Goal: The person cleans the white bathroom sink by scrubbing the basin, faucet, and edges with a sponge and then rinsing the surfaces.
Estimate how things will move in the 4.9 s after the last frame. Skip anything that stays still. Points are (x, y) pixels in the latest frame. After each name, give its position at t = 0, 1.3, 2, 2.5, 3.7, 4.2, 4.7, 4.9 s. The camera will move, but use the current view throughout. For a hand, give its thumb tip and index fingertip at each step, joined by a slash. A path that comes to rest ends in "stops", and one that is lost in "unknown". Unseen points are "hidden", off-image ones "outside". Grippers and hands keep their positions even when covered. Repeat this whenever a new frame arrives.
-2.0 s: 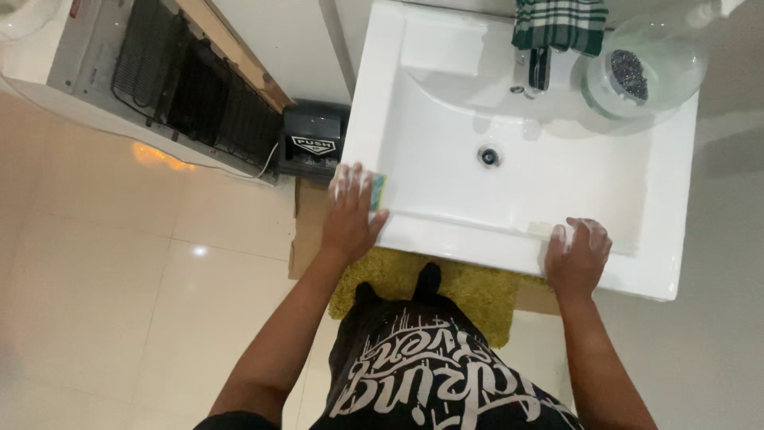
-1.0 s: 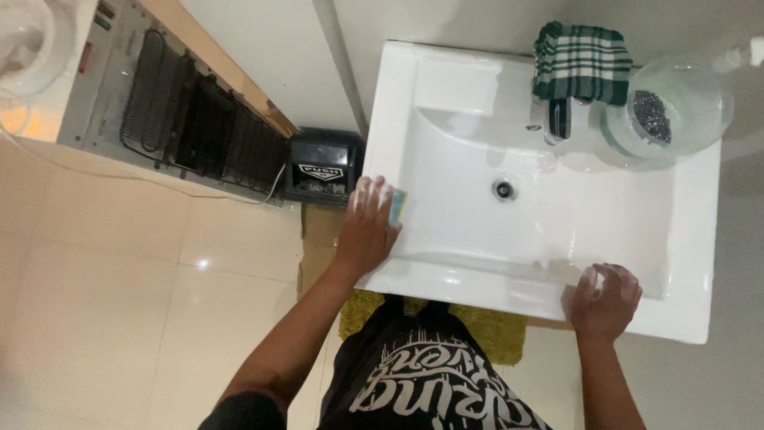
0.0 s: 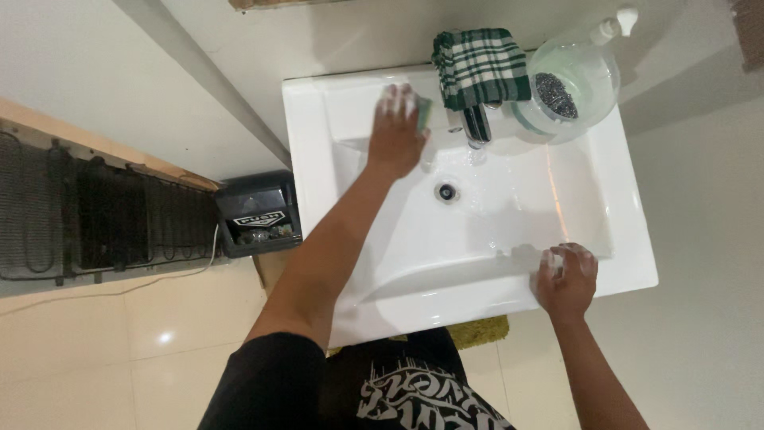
green and yellow sponge: (418, 113) (328, 117) (426, 75) (324, 93) (324, 95) (320, 106) (326, 91) (339, 147)
left hand: (420, 125)/(403, 93) (381, 99)/(351, 80) (434, 92)/(431, 88) (322, 110)/(322, 104) (322, 115)/(323, 102) (320, 121)/(311, 103) (322, 108)/(315, 83) (333, 166)/(330, 144)

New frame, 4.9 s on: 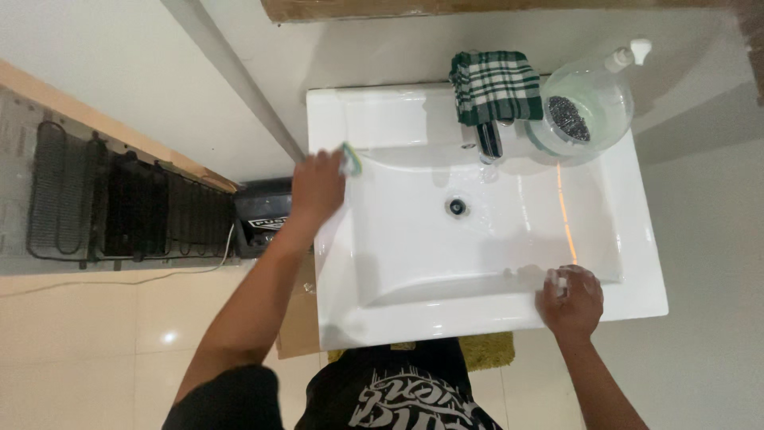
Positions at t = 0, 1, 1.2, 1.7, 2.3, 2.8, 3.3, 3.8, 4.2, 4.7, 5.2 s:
green and yellow sponge: (349, 160) (344, 168) (340, 147) (347, 215) (351, 266) (343, 182) (329, 111) (339, 165) (353, 254) (355, 258) (352, 278)
left hand: (342, 179)/(340, 157) (341, 182)/(335, 163) (334, 157)/(330, 142) (348, 230)/(344, 217) (354, 283)/(349, 270) (352, 197)/(332, 173) (364, 142)/(328, 112) (377, 201)/(339, 166) (381, 278)/(346, 250) (330, 301)/(307, 281) (318, 302)/(298, 276)
right hand: (552, 275)/(559, 275) (552, 273)/(558, 277) (551, 274)/(558, 275) (552, 274)/(558, 276) (551, 269)/(556, 269) (546, 274)/(551, 271) (548, 274)/(554, 273) (546, 270)/(551, 269) (541, 270)/(544, 266) (369, 297)/(370, 247) (345, 297)/(343, 256)

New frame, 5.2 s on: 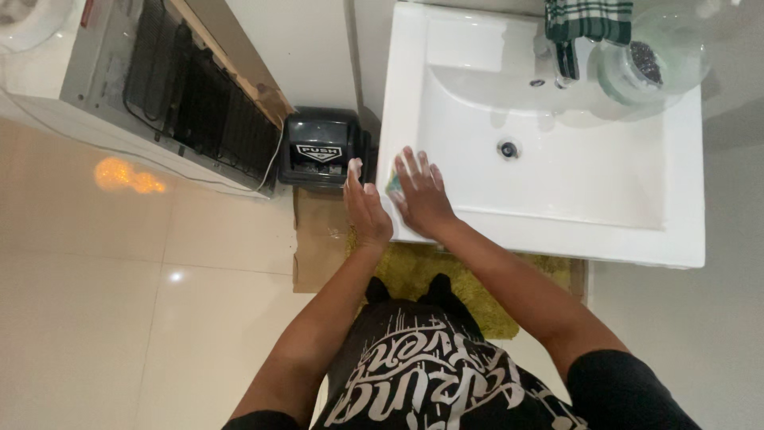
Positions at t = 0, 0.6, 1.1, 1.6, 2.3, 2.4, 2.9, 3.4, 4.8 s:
green and yellow sponge: (399, 182) (399, 199) (520, 240) (507, 244) (509, 222) (519, 220) (498, 220) (480, 219) (493, 218)
left hand: (369, 185)/(353, 161) (356, 185)/(347, 164) (359, 190)/(347, 168) (369, 193)/(349, 169) (368, 185)/(343, 163) (371, 183)/(343, 161) (397, 188)/(368, 157) (397, 187)/(363, 163) (401, 189)/(362, 166)
right hand: (388, 198)/(395, 160) (383, 225)/(387, 190) (496, 242)/(511, 217) (491, 245)/(504, 217) (500, 223)/(502, 220) (513, 220)/(525, 219) (509, 219)/(506, 216) (484, 220)/(475, 214) (486, 217)/(477, 214)

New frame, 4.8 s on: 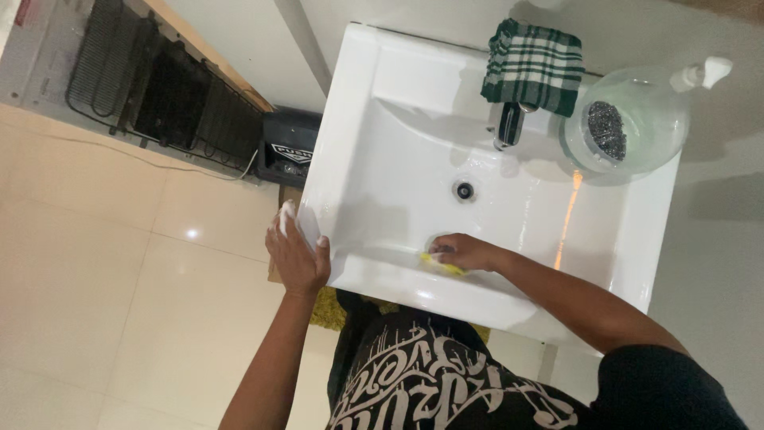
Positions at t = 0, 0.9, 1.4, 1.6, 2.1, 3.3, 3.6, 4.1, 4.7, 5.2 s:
green and yellow sponge: (442, 262) (384, 247) (384, 227) (364, 218) (368, 172) (394, 153) (414, 219) (411, 164) (395, 130) (419, 133)
left hand: (324, 235)/(286, 206) (320, 240)/(285, 209) (303, 237)/(286, 197) (313, 221)/(300, 185) (357, 206)/(372, 194) (387, 191)/(401, 164) (399, 242)/(406, 235) (419, 198)/(421, 176) (403, 171)/(404, 144) (430, 166)/(428, 141)
right hand: (433, 261)/(428, 254) (381, 247)/(384, 242) (380, 221)/(385, 216) (379, 210)/(384, 202) (496, 259)/(511, 258) (490, 258)/(506, 266) (489, 258)/(504, 266) (486, 256)/(498, 265) (493, 260)/(498, 266) (491, 265)/(496, 266)

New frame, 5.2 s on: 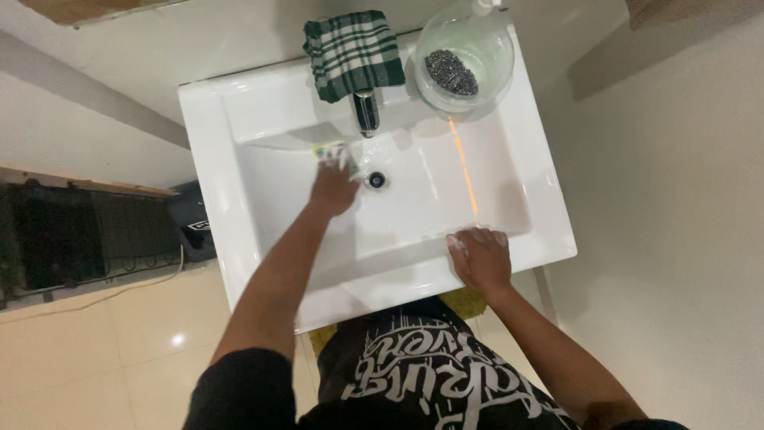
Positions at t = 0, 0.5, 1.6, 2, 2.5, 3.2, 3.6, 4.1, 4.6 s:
green and yellow sponge: (334, 158) (373, 153) (450, 172) (393, 154) (343, 175) (336, 162) (342, 153) (327, 150) (320, 155)
left hand: (359, 180)/(346, 160) (401, 175)/(385, 151) (396, 212)/(390, 194) (328, 242)/(317, 225) (302, 227)/(290, 206) (300, 228)/(287, 202) (292, 226)/(282, 200) (285, 224)/(275, 200) (282, 226)/(274, 202)
right hand: (452, 242)/(457, 239) (455, 246)/(459, 245) (437, 220)/(448, 184) (376, 194)/(385, 158) (335, 208)/(335, 175) (325, 174)/(339, 159) (329, 157)/(339, 150) (322, 153)/(335, 148) (319, 155)/(335, 148)

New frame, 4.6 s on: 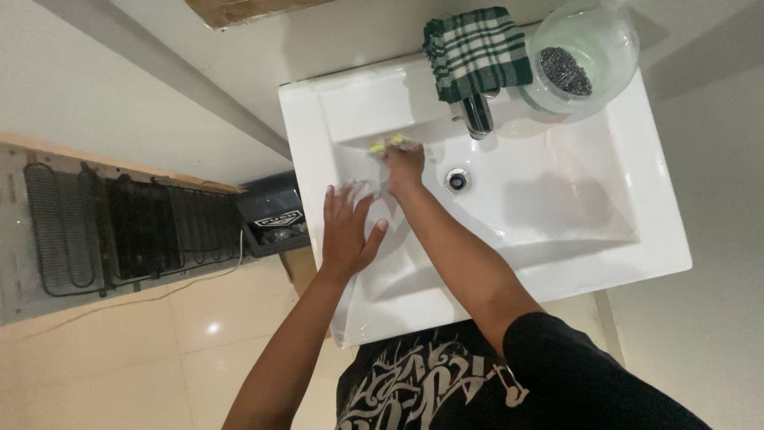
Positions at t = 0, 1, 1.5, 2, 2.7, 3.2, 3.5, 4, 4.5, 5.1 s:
green and yellow sponge: (393, 147) (411, 120) (400, 103) (340, 108) (366, 300) (529, 245) (436, 256) (585, 114) (567, 52) (579, 59)
left hand: (385, 221)/(375, 196) (384, 220)/(370, 189) (385, 219)/(369, 187) (360, 259)/(346, 226) (312, 302)/(301, 270) (377, 343)/(364, 309) (382, 345)/(366, 309) (415, 232)/(396, 213) (458, 190)/(438, 172) (472, 180)/(449, 163)
right hand: (393, 148)/(408, 140) (402, 137)/(417, 111) (387, 134)/(389, 103) (345, 140)/(336, 108) (391, 320)/(356, 309) (530, 247)/(534, 249) (431, 258)/(432, 261) (581, 130)/(596, 104) (583, 75)/(575, 62) (554, 94)/(544, 59)

